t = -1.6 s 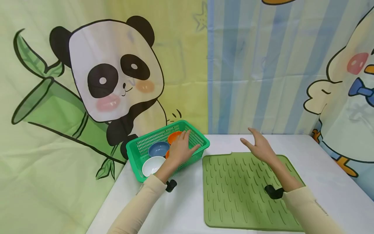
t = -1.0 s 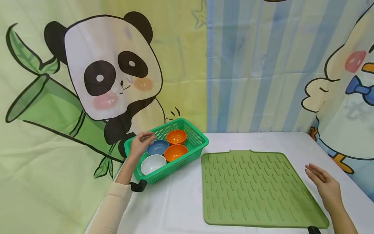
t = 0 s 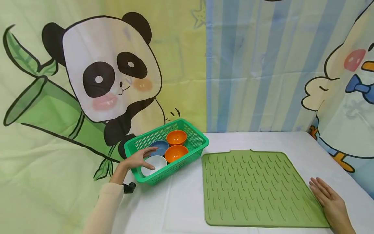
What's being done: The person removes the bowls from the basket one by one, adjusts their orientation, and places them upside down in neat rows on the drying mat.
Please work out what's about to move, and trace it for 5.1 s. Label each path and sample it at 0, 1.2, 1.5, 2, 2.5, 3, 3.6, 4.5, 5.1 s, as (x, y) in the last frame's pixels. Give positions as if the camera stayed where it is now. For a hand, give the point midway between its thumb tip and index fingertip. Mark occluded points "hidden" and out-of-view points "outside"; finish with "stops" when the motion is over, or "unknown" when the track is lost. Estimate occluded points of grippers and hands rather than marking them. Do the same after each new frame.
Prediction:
white bowl: (154, 166) (154, 166) (154, 166) (154, 165) (154, 165) (155, 165) (155, 162) (166, 147) (211, 168)
left hand: (154, 158) (153, 166) (153, 165) (153, 166) (154, 166) (154, 166) (154, 162) (160, 147) (204, 168)
right hand: (316, 184) (318, 183) (318, 183) (318, 183) (312, 186) stops

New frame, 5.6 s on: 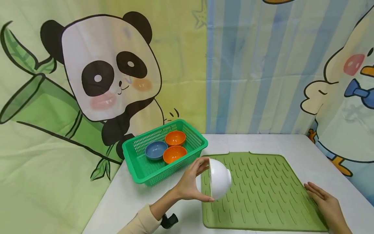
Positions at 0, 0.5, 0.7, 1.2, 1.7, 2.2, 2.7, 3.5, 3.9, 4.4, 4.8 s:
white bowl: (219, 179) (221, 173) (222, 171) (222, 170) (220, 170) (219, 174) (223, 194) (221, 185) (223, 167) (229, 162) (229, 163)
left hand: (211, 179) (212, 173) (213, 171) (214, 170) (212, 167) (209, 169) (215, 190) (217, 185) (220, 167) (228, 161) (227, 162)
right hand: (308, 185) (263, 163) (237, 168) (221, 175) (221, 174) (226, 173) (229, 185) (225, 174) (226, 156) (232, 152) (231, 153)

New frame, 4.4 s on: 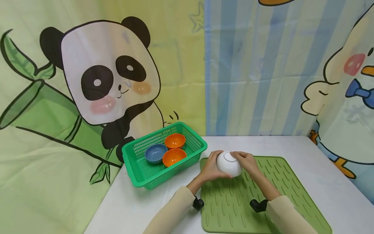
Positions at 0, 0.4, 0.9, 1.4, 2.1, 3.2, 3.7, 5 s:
left hand: (227, 164) (227, 165) (226, 167) (226, 168) (225, 169) (218, 148) (162, 127) (152, 146)

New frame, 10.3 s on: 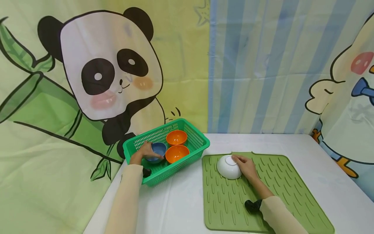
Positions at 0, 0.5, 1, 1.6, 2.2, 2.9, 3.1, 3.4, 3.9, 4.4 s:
blue bowl: (155, 153) (156, 146) (162, 135) (206, 159) (219, 170) (217, 169) (218, 169) (218, 170) (221, 178) (221, 186)
left hand: (156, 151) (156, 145) (159, 134) (199, 157) (210, 168) (209, 168) (209, 167) (209, 167) (205, 168) (213, 183)
right hand: (232, 157) (232, 157) (232, 156) (223, 161) (217, 174) (218, 173) (217, 173) (220, 170) (232, 172) (229, 177)

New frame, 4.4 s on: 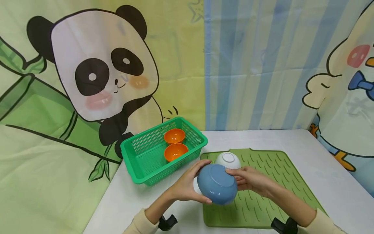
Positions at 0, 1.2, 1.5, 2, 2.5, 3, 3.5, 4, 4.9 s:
blue bowl: (217, 184) (221, 186) (240, 178) (269, 165) (270, 162) (268, 165) stops
left hand: (210, 181) (215, 184) (234, 178) (264, 164) (266, 163) (263, 165) stops
right hand: (225, 175) (229, 174) (246, 165) (271, 153) (270, 151) (268, 152) stops

